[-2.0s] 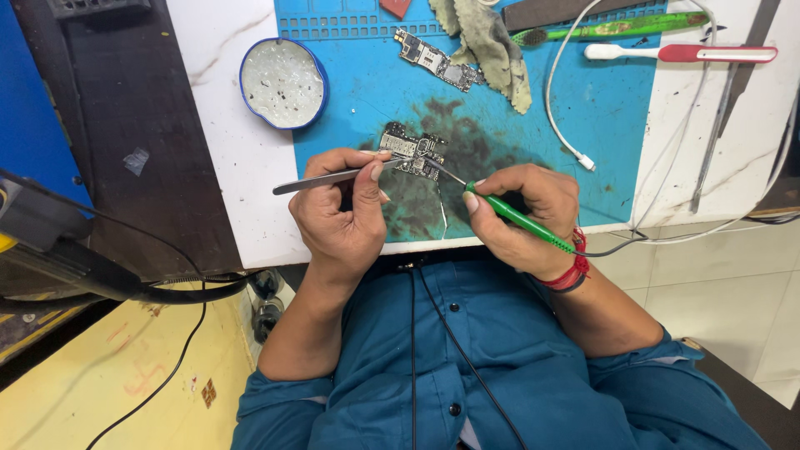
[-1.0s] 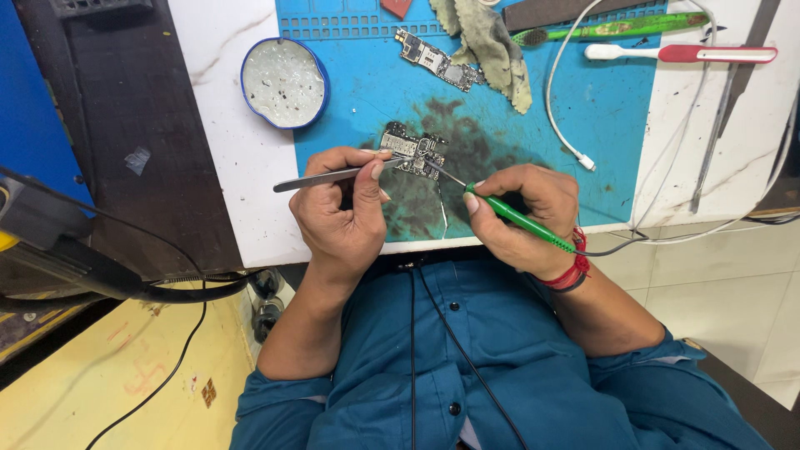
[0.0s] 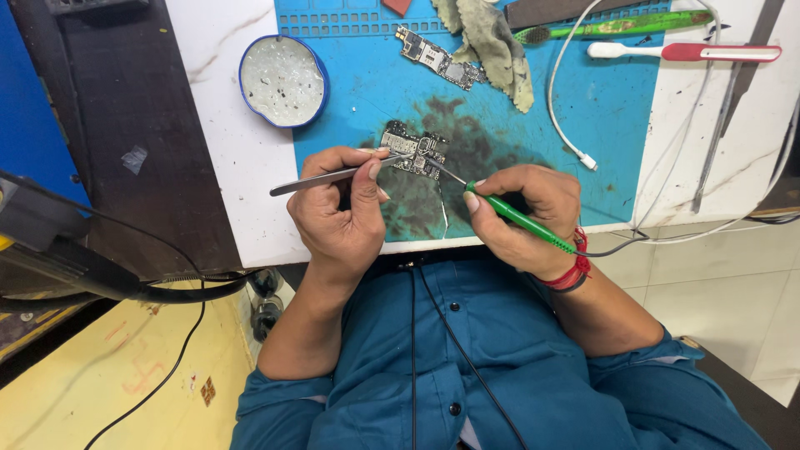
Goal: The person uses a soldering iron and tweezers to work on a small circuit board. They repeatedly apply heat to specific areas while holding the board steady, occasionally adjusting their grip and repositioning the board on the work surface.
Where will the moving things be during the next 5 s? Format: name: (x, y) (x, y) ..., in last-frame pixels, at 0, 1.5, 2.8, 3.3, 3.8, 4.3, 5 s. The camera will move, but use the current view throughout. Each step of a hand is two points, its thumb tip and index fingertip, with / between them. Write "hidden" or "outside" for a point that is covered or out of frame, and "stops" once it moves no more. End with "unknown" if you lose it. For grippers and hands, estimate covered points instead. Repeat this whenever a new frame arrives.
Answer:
green soldering iron: (502, 206) (503, 208) (503, 206) (503, 208) (503, 209) (503, 210) (459, 205)
right hand: (473, 195)/(484, 189) (473, 196)/(484, 190) (474, 194)/(485, 188) (474, 196)/(485, 190) (473, 196)/(484, 190) (476, 197)/(485, 192) (429, 215)/(427, 177)

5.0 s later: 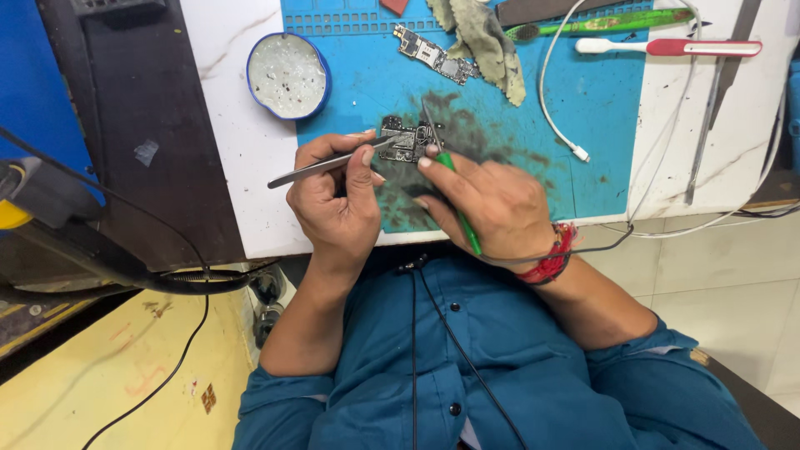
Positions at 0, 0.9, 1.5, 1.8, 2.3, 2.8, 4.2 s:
green soldering iron: (454, 188) (497, 165) (493, 180) stops
left hand: (366, 149)/(356, 139) (363, 145)/(354, 135) (373, 136)/(363, 130) stops
right hand: (425, 199)/(423, 159) (471, 150)/(485, 135) (469, 164)/(483, 159) (462, 166)/(476, 162) stops

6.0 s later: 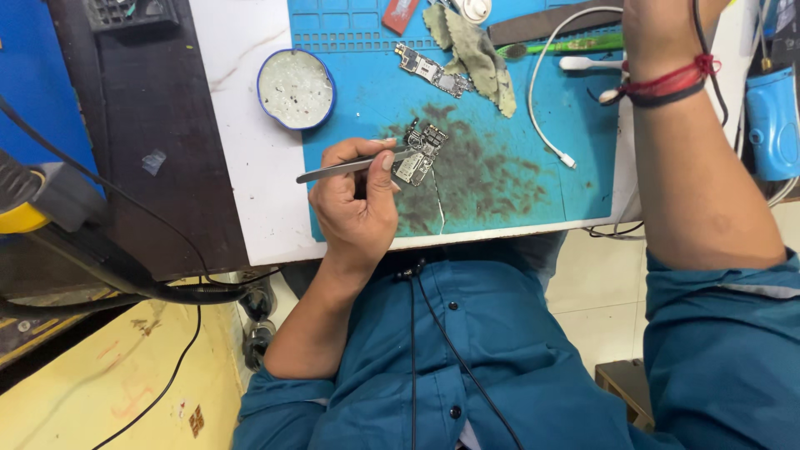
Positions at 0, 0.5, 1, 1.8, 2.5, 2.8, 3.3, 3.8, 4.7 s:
green soldering iron: hidden (573, 137) (508, 198) stops

